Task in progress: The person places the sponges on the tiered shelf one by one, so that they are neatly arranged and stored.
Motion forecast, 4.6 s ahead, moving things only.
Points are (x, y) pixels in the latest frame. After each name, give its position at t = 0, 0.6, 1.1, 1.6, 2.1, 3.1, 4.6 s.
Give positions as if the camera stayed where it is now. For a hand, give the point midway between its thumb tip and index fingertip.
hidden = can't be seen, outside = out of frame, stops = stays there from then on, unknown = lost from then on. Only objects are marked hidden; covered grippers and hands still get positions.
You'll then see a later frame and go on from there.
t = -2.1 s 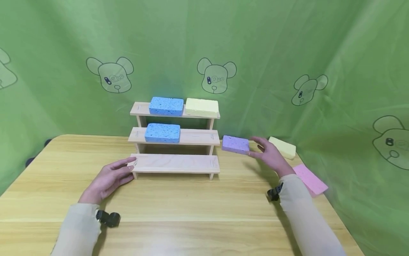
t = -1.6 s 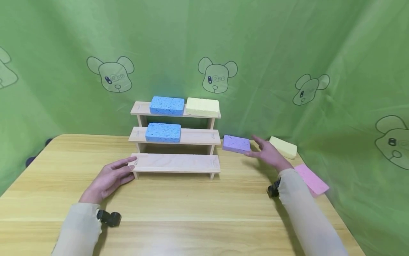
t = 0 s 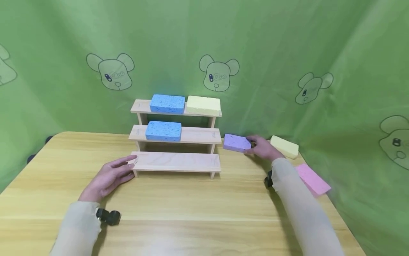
purple sponge: (237, 142) (240, 144) (244, 147) (245, 148) (248, 150) (247, 149) (223, 138)
right hand: (255, 144) (258, 144) (262, 147) (265, 149) (268, 151) (267, 151) (244, 141)

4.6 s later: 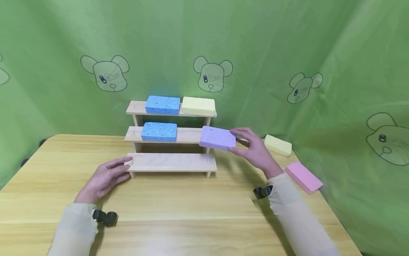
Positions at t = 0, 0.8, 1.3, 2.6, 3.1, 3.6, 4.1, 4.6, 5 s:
purple sponge: (218, 138) (204, 134) (200, 133) stops
right hand: (239, 140) (226, 135) (221, 134) (228, 133) (243, 139) (257, 146) (274, 154) (289, 161) (307, 164)

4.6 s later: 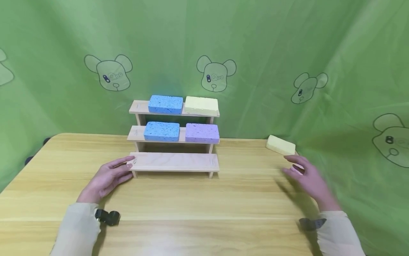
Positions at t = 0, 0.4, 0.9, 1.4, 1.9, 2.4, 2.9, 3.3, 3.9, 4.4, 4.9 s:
pink sponge: (310, 178) (310, 178) (310, 178) (306, 178) (306, 178) (300, 177) (288, 172) (279, 167) (262, 164) (250, 165) (240, 164)
right hand: (292, 162) (311, 166) (319, 175) (320, 179) (322, 181) (317, 180) (305, 174) (296, 170) (280, 167) (269, 167) (259, 166)

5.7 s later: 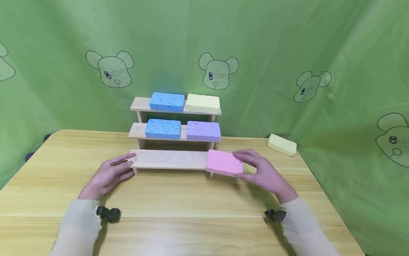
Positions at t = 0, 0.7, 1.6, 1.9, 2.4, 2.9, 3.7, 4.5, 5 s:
pink sponge: (224, 163) (209, 161) (187, 160) (180, 160) (168, 158) (159, 158) stops
right hand: (243, 165) (227, 161) (206, 160) (201, 159) (188, 159) (179, 157) (191, 157) (215, 157) (231, 156)

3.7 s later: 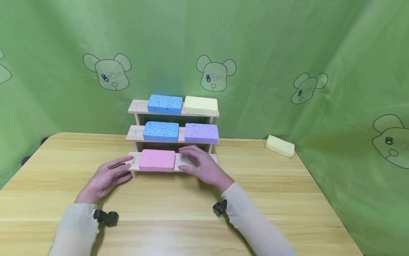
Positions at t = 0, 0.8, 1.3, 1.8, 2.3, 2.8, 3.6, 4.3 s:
right hand: (189, 159) (214, 159) (229, 158) (246, 154) (258, 154) (274, 153) (298, 152) (301, 151)

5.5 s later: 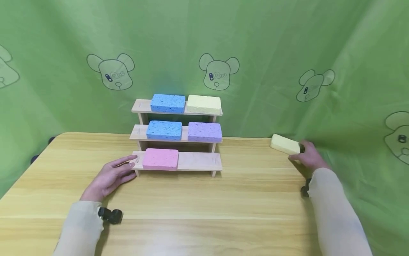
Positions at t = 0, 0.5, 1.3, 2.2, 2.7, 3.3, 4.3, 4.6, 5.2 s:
pale yellow sponge: (285, 144) (284, 145) (280, 147) (273, 148) (268, 152) (262, 155) (247, 159) (241, 160) (233, 160)
right hand: (303, 148) (302, 150) (299, 150) (294, 150) (289, 153) (283, 156) (269, 161) (263, 162) (256, 162)

